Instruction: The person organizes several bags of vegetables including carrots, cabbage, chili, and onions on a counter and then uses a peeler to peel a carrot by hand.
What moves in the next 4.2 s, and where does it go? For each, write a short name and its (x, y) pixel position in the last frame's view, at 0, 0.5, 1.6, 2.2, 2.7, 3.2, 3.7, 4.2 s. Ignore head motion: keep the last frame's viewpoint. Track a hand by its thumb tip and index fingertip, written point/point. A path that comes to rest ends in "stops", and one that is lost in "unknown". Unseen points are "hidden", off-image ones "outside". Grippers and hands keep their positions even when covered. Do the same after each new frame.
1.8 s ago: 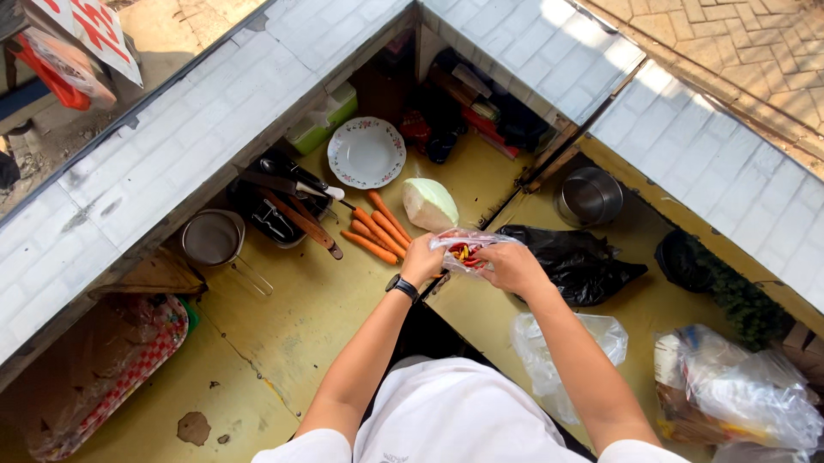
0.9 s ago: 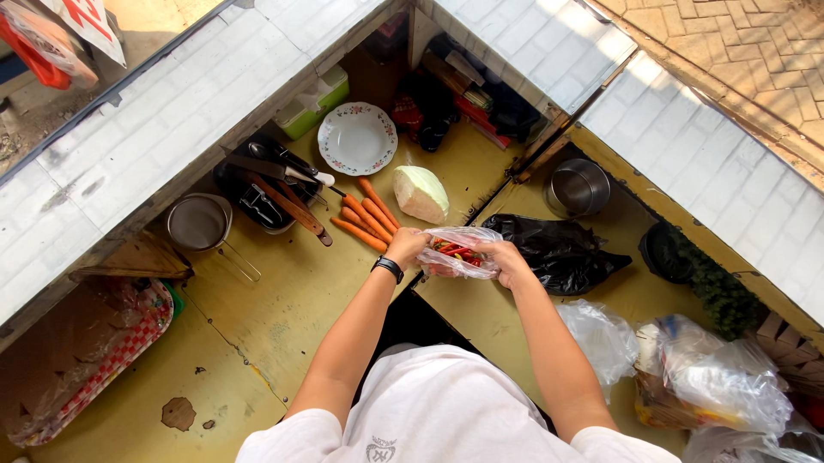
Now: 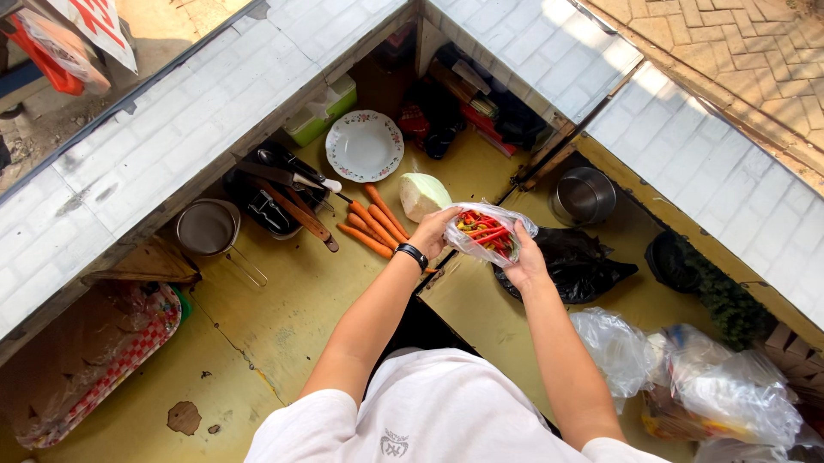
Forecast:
clear bag of red chilies: (487, 233) (497, 227) (480, 164) (481, 165) (490, 173) stops
small empty clear plastic bag: (613, 351) (613, 351) (613, 351) (613, 351) (612, 351) (556, 326) (497, 246) (529, 345)
black plastic bag: (573, 266) (573, 266) (573, 266) (573, 266) (573, 266) (573, 266) (554, 275) (531, 300)
left hand: (458, 208)/(465, 211) (469, 204)/(474, 207) (429, 245)/(437, 247) (432, 245)/(439, 247) (483, 282)/(484, 283) (501, 307)/(507, 293) (440, 225)/(438, 212) (492, 308)/(505, 302)
right hand: (523, 221)/(505, 218) (531, 219)/(509, 213) (512, 169)/(492, 159) (492, 179)/(508, 177) (598, 327)/(618, 303) (551, 281)/(550, 278) (524, 301)/(524, 291) (529, 278)/(525, 262)

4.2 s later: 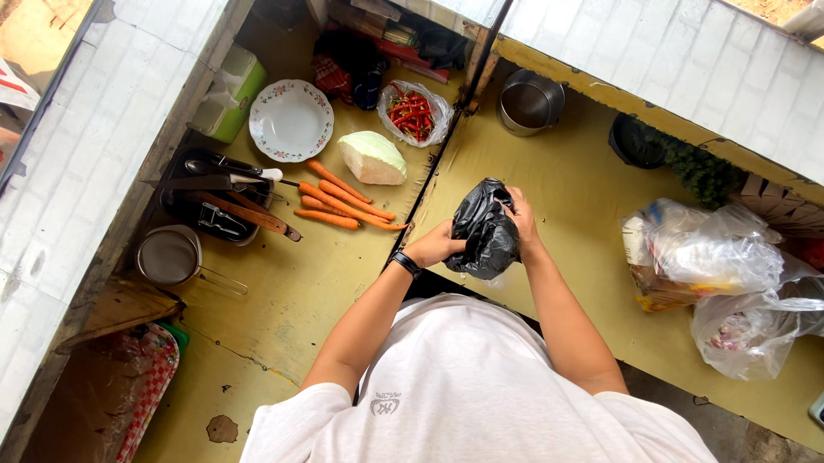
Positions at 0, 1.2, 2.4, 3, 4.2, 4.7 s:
small empty clear plastic bag: (487, 275) (521, 192) (544, 112) stops
black plastic bag: (485, 229) (534, 164) (571, 117) stops
clear bag of shallots and garlic: (734, 332) (734, 332) (734, 332) (734, 332) (750, 314) (786, 332)
large clear carrier bag: (747, 334) (747, 334) (747, 334) (747, 334) (759, 302) (775, 307)
left hand: (473, 246)/(485, 235) (510, 173)/(519, 177) (439, 230)/(442, 229) (489, 276)/(489, 285) (658, 304)/(692, 290) (700, 305)/(715, 285)
right hand: (499, 204)/(491, 189) (531, 184)/(538, 175) (529, 207)/(537, 191) (545, 310)/(554, 297) (695, 306)/(714, 300) (736, 315)/(738, 304)

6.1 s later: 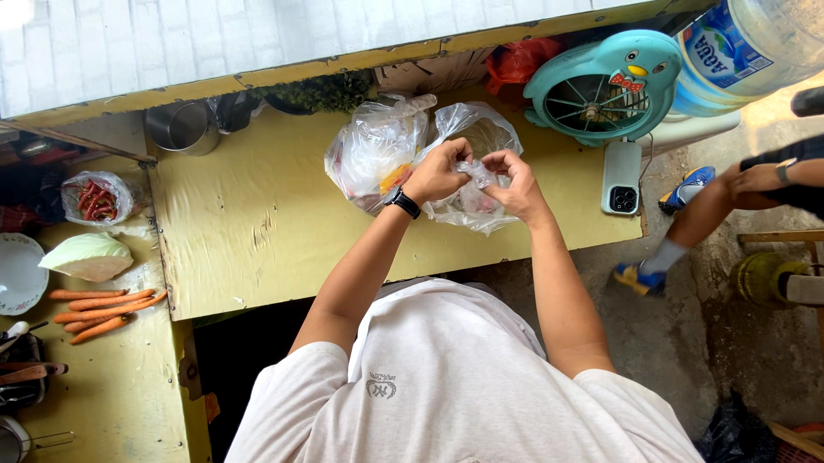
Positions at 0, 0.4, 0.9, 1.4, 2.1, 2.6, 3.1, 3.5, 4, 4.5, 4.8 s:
clear bag of shallots and garlic: (479, 190) (481, 182) (495, 176) (483, 139) (389, 187) (224, 320) (129, 459) outside outside (128, 452) (170, 405)
left hand: (468, 177)/(464, 162) (441, 151)/(452, 141) (475, 154)/(451, 157) (463, 103)/(458, 97) (381, 189)/(361, 188) (195, 311)/(202, 313) outside outside outside (195, 434)/(156, 441) (209, 400)/(206, 422)
right hand: (480, 181)/(485, 168) (495, 176)/(515, 175) (521, 152)/(531, 170) (478, 194)/(493, 150) (405, 213)/(417, 171) (263, 279)/(259, 268) (143, 395)/(153, 393) (145, 418)/(143, 415) outside (157, 450)/(154, 448) (212, 391)/(188, 393)

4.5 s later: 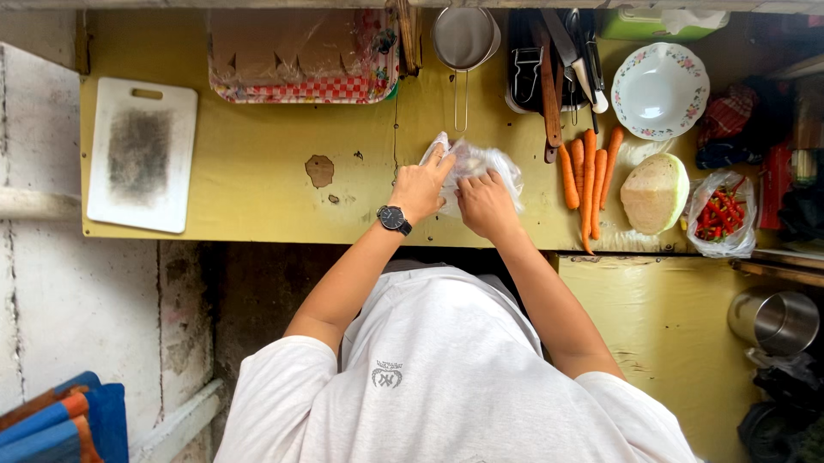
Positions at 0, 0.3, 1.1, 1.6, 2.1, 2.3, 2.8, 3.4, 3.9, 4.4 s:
clear bag of shallots and garlic: (479, 174) (484, 174) (480, 177) (468, 170) (468, 173) (469, 175) (470, 183) (470, 188) (475, 190) (597, 252)
left hand: (441, 200)/(451, 155) (457, 188)/(423, 161) (445, 142)/(451, 149) (441, 148)/(393, 119) (423, 156)/(422, 146) (424, 144)/(431, 139) (432, 141)/(434, 148) (436, 174)/(447, 151) (444, 184)/(455, 140) (558, 251)/(576, 199)
right hand: (456, 187)/(459, 180) (476, 213)/(482, 180) (541, 197)/(541, 187) (497, 187)/(508, 177) (505, 202)/(520, 177) (515, 194)/(512, 179) (529, 191)/(534, 186) (514, 200)/(504, 192) (508, 215)/(510, 187) (638, 276)/(646, 250)

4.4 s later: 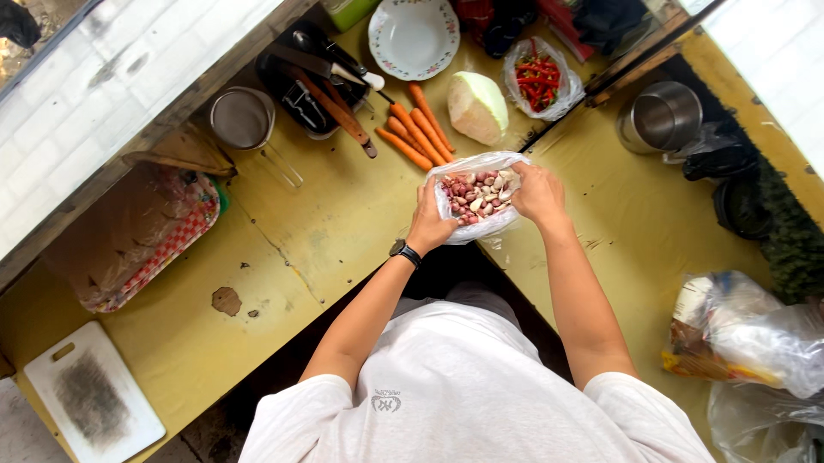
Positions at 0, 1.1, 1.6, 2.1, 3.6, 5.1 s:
clear bag of shallots and garlic: (480, 197) (578, 152) stops
white cutting board: (94, 396) (94, 396) (94, 396) (131, 383) (190, 340) (304, 227)
left hand: (453, 219)/(432, 173) (479, 214)/(479, 211) (276, 316)/(276, 315) (161, 381)/(138, 403) (217, 337)/(184, 357) (320, 253)/(286, 266)
right hand: (522, 190)/(511, 167) (564, 139)/(560, 127) (368, 247)/(360, 245) (282, 302)/(279, 295) (245, 316)/(259, 292) (345, 220)/(362, 191)

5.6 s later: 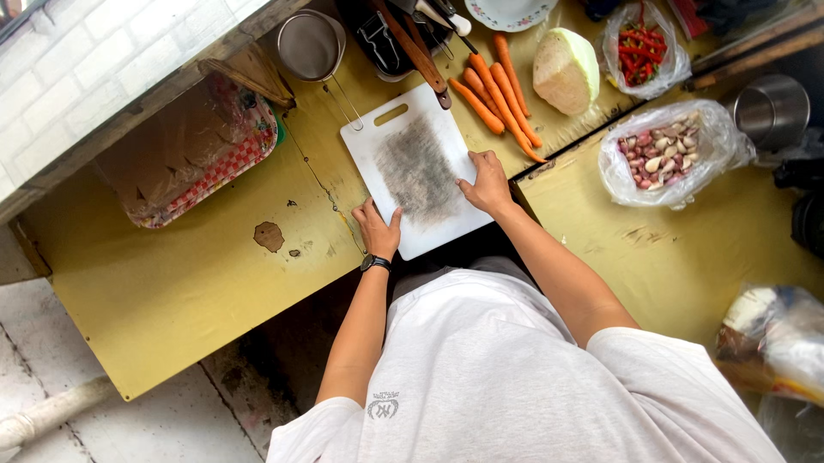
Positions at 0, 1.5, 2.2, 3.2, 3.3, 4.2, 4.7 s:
white cutting board: (417, 171) (419, 124) stops
long thin carrot: (502, 107) (440, 170) (404, 145) (396, 138) (396, 139) (410, 143) (423, 156)
metal Y-shaped peeler: (380, 42) (380, 42) (380, 42) (380, 42) (384, 11) (457, 98) (471, 144)
left hand: (400, 209)/(367, 197) (437, 169)/(442, 166) (403, 161)/(414, 156) (396, 141)/(408, 148) (396, 142)/(407, 150) (409, 150)/(420, 145) (422, 168)/(429, 157)
right hand: (461, 183)/(471, 155) (460, 211)/(463, 209) outside (399, 15)/(409, 9) (387, 21)/(401, 2) (453, 99)/(452, 96) (482, 122)/(468, 137)

